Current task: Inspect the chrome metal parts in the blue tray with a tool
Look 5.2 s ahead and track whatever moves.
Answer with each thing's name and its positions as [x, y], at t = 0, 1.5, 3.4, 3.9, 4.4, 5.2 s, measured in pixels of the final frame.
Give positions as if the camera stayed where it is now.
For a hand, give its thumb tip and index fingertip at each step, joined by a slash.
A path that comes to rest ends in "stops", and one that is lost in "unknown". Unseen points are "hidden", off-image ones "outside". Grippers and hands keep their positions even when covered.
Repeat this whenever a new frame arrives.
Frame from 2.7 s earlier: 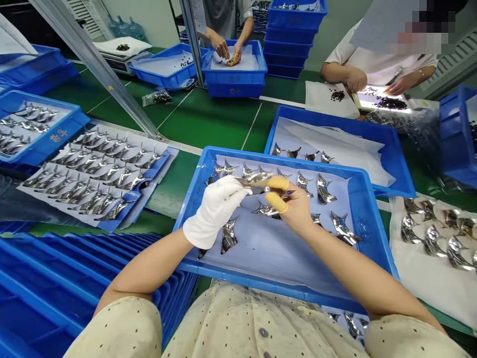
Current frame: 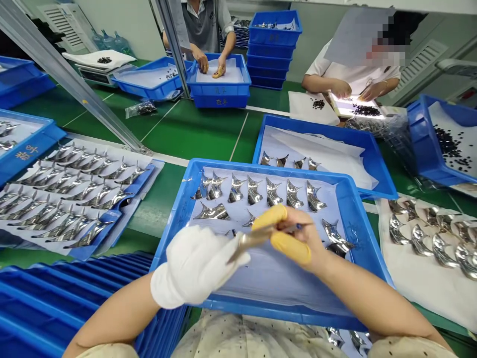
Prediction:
thin pen-like tool: [292, 228] [268, 210] hidden hidden hidden [332, 250]
curved chrome metal part: [250, 242] [253, 227] outside outside outside outside
curved chrome metal part: hidden hidden [328, 271] [328, 271] [329, 259] [281, 216]
left hand: [242, 245]/[241, 239] [238, 227]/[240, 233] unknown
right hand: [266, 245]/[258, 239] [248, 213]/[249, 215] outside outside [341, 272]/[346, 270] [299, 236]/[305, 240]

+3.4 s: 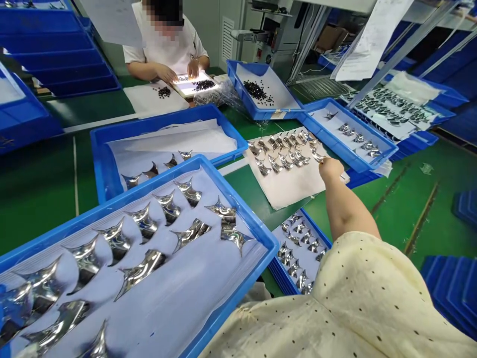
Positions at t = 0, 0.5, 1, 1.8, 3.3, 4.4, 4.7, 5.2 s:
thin pen-like tool: hidden hidden hidden [105, 311] [79, 302] hidden hidden hidden
curved chrome metal part: [319, 157] [310, 158] [295, 168] [295, 168] hidden hidden hidden hidden
curved chrome metal part: [234, 237] [234, 237] [230, 229] [104, 273] [72, 294] [104, 302] [107, 305] [116, 303]
right hand: [321, 165]/[323, 166] [317, 166]/[316, 160] [231, 238]/[235, 233] [59, 331]/[77, 324] [63, 328]/[64, 311] [75, 333]/[117, 314] [77, 334]/[113, 314] [110, 311]/[100, 306]

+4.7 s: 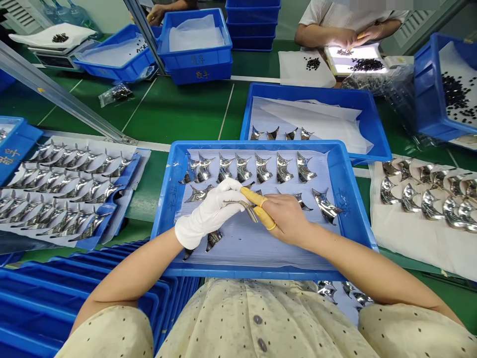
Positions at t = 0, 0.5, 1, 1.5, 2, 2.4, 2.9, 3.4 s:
thin pen-like tool: hidden hidden hidden [274, 191] [278, 212] [277, 213] [275, 219] [275, 219]
curved chrome metal part: [242, 206] [242, 208] [243, 208] [245, 198] [252, 203] [257, 201] [238, 181] [239, 178]
left hand: [242, 208]/[249, 206] [244, 212]/[252, 209] [244, 210]/[251, 209] [249, 204]/[250, 209] [225, 180]/[243, 211] [249, 208]/[240, 214] [236, 188]/[233, 197] [238, 190]/[233, 202]
right hand: [255, 210]/[253, 214] [252, 211]/[242, 203] [255, 214]/[247, 211] [259, 205]/[251, 190] [268, 173]/[265, 184] [267, 173]/[259, 184] [261, 207]/[256, 207] [259, 193]/[259, 197]

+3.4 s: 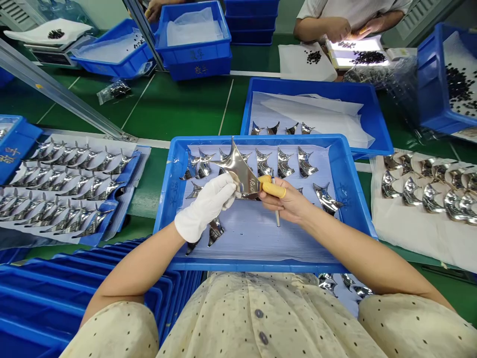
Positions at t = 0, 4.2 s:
blue plastic tray: [262, 203] [261, 184]
left hand: [240, 184]/[235, 197] [183, 196]/[183, 184]
right hand: [261, 186]/[260, 191] [254, 224]/[243, 220]

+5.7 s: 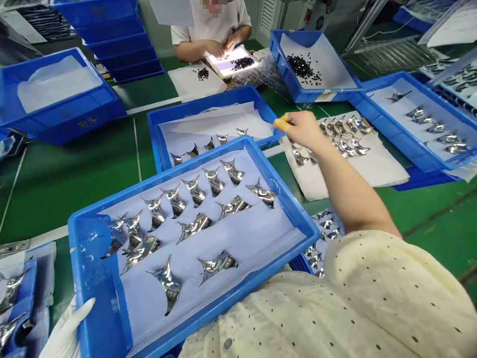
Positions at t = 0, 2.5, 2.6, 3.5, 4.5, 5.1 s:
thin pen-like tool: hidden hidden hidden hidden [162, 221] [167, 242]
curved chrome metal part: hidden [129, 234] [129, 234] [129, 234] [135, 233] [146, 251]

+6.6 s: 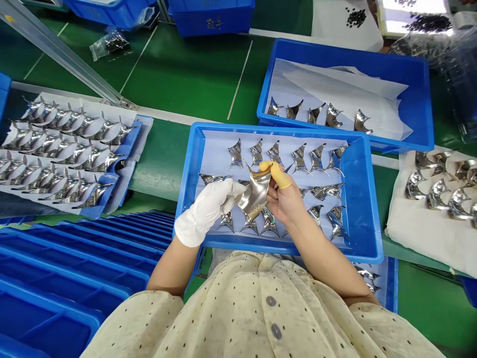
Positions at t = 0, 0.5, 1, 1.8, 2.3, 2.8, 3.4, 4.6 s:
blue plastic tray: [277, 191] [277, 191] [277, 191] [279, 196] [287, 206] stops
thin pen-like tool: [278, 190] [274, 184] [268, 173] hidden hidden [281, 188] [293, 204] [285, 208]
curved chrome metal part: [255, 194] [232, 167] [232, 166] [213, 155] stops
curved chrome metal part: [236, 152] hidden hidden [236, 151] [234, 166] [242, 197] [263, 201] [269, 217]
left hand: [229, 178]/[243, 196] [234, 176]/[226, 182] [224, 168]/[230, 167] [180, 173]/[184, 169] [218, 182]/[216, 163] [244, 202]/[241, 196] [267, 214]/[256, 211] [234, 190]/[258, 209]
right hand: [271, 161]/[259, 173] [256, 180]/[248, 191] [238, 176]/[240, 180] [228, 151]/[233, 146] [230, 155]/[231, 160] [253, 197]/[252, 197] [267, 199]/[261, 194] [269, 178]/[266, 191]

